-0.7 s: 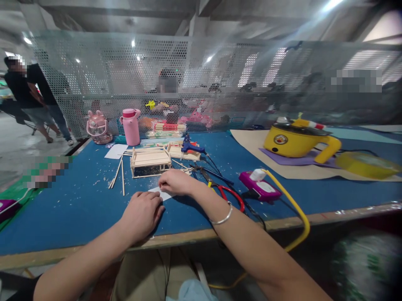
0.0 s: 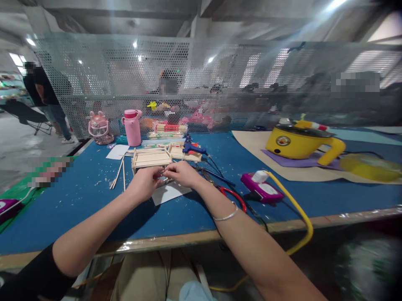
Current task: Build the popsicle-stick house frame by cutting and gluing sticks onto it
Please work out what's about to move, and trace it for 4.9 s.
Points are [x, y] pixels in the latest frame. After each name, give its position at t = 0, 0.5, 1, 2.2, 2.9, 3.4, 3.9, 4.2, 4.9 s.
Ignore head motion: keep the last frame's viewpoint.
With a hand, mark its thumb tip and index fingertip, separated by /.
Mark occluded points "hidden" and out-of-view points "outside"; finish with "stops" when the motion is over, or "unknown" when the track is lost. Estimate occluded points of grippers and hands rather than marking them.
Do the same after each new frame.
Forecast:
right hand: [165, 174]/[165, 178] [165, 165]/[166, 173] [173, 161]/[171, 164] [166, 173]/[159, 173] [165, 174]/[156, 169] stops

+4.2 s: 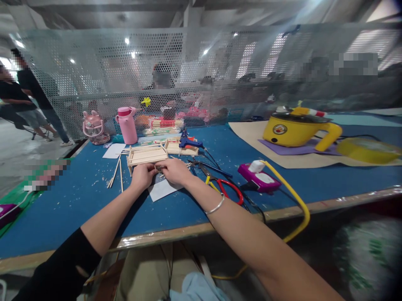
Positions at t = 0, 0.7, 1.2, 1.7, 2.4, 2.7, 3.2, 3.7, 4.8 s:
blue hot glue gun: [189, 142] [189, 142] [189, 142] [189, 142] [186, 141] [189, 137] [189, 132] [182, 140] [183, 142]
short wooden stick: hidden hidden hidden hidden [156, 169] [142, 164] [145, 172] [147, 172] [157, 192]
left hand: [156, 170]/[157, 170] [157, 170]/[158, 168] [157, 169]/[158, 168] [156, 170]/[157, 170] [156, 168]/[158, 171] [140, 165]/[143, 165] [146, 174]/[147, 175] [148, 175]/[149, 178] [157, 192]/[157, 200]
right hand: [163, 169]/[156, 169] [162, 169]/[154, 167] [161, 169]/[154, 167] [170, 158]/[164, 152] [189, 148]/[189, 142] [188, 140]/[191, 141] [190, 135]/[190, 137] [188, 146]/[184, 137] [188, 169]/[187, 172]

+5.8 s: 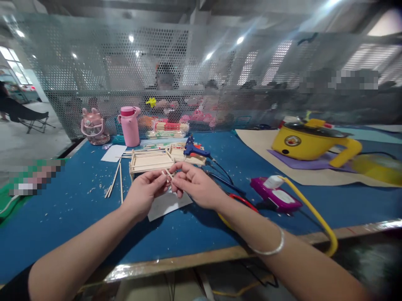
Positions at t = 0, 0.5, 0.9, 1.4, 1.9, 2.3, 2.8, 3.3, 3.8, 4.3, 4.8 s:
blue-handled cutting pliers: [221, 181] [221, 181] [221, 181] [221, 181] [221, 181] [221, 181] [221, 181] [221, 181] [207, 177] [202, 160] [190, 183]
short wooden stick: [165, 174] [165, 178] [167, 181] [167, 181] [167, 181] [166, 184] [169, 194] [166, 189] [163, 184] [164, 177] [168, 183]
short wooden stick: [170, 175] [168, 182] [171, 183] [169, 183] [169, 183] [168, 183] hidden hidden hidden hidden hidden
left hand: [172, 176]/[170, 176] [169, 179]/[166, 169] [167, 177]/[165, 174] [169, 180]/[167, 176] [169, 181]/[168, 177] [164, 178]/[169, 181] [170, 198]/[177, 197] [169, 201]/[171, 209] [172, 186]/[168, 193] [171, 184]/[172, 186] [176, 192]/[177, 197]
right hand: [171, 178]/[171, 176] [167, 184]/[173, 185] [172, 177]/[172, 179] [167, 182]/[168, 198] [168, 182]/[167, 193] [167, 186]/[169, 197] [172, 198]/[175, 201] [173, 202]/[176, 202] [208, 186]/[210, 189] [212, 168]/[211, 172] [187, 204]/[183, 176]

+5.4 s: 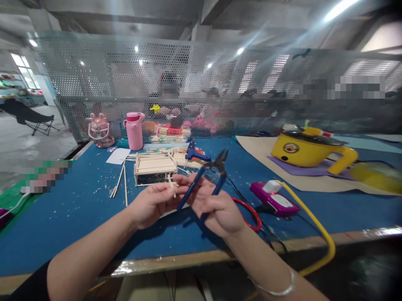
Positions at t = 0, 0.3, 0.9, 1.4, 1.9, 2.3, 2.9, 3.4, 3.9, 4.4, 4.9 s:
blue-handled cutting pliers: [209, 177] [194, 185] [188, 190] [186, 192] [186, 189] [185, 187] [182, 183] [209, 182] [220, 189] stops
left hand: [177, 190]/[179, 194] [175, 186]/[172, 191] [173, 184]/[173, 188] [176, 189]/[175, 195] [177, 189]/[176, 196] [177, 189]/[177, 197] [175, 187]/[177, 193] [173, 184]/[173, 189] [174, 186]/[167, 171] [169, 181]/[166, 169] [169, 190]/[165, 169]
right hand: [200, 208]/[189, 179] [204, 204]/[184, 182] [212, 209]/[192, 207] [206, 207]/[173, 192] [193, 198]/[177, 191] [195, 192]/[186, 189] [185, 193]/[180, 193] [220, 190]/[215, 172] [189, 175]/[188, 177] [171, 183]/[171, 185] [171, 181]/[172, 184]

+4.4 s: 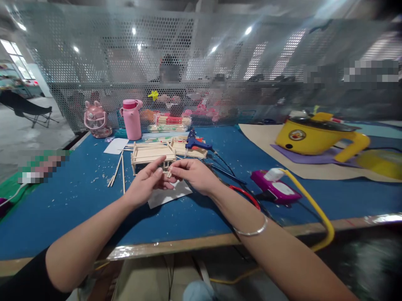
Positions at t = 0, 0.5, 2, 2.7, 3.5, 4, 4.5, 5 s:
short wooden stick: [169, 173] [168, 174] [164, 184] [163, 188] [170, 186] [165, 169] [164, 172] [165, 185]
left hand: [167, 169]/[165, 157] [167, 178]/[164, 157] [166, 196]/[160, 196] [166, 196]/[161, 194] [167, 181]/[172, 170] [163, 168]/[162, 167] [167, 170]/[161, 159] [167, 195]/[160, 195]
right hand: [169, 170]/[169, 173] [170, 169]/[170, 172] [167, 187]/[168, 192] [166, 188]/[165, 191] [164, 182]/[167, 183] [173, 174]/[173, 167] [167, 171]/[163, 173] [166, 187]/[166, 187]

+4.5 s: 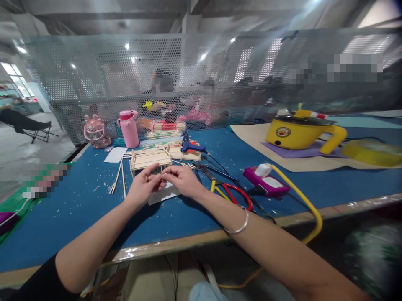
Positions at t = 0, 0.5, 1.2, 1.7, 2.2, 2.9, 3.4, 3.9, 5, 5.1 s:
short wooden stick: [161, 176] [164, 189] [163, 190] hidden hidden hidden [164, 184] [162, 182] hidden hidden
left hand: [163, 173]/[158, 164] [166, 198]/[159, 199] stops
right hand: [163, 174]/[160, 177] [164, 190]/[164, 190] [164, 190]/[166, 192] [164, 190]/[165, 191] [165, 190]/[166, 192] [166, 190]/[165, 192] [162, 182]/[166, 189] [163, 181]/[164, 187] [166, 190]/[167, 192] [165, 190]/[165, 192]

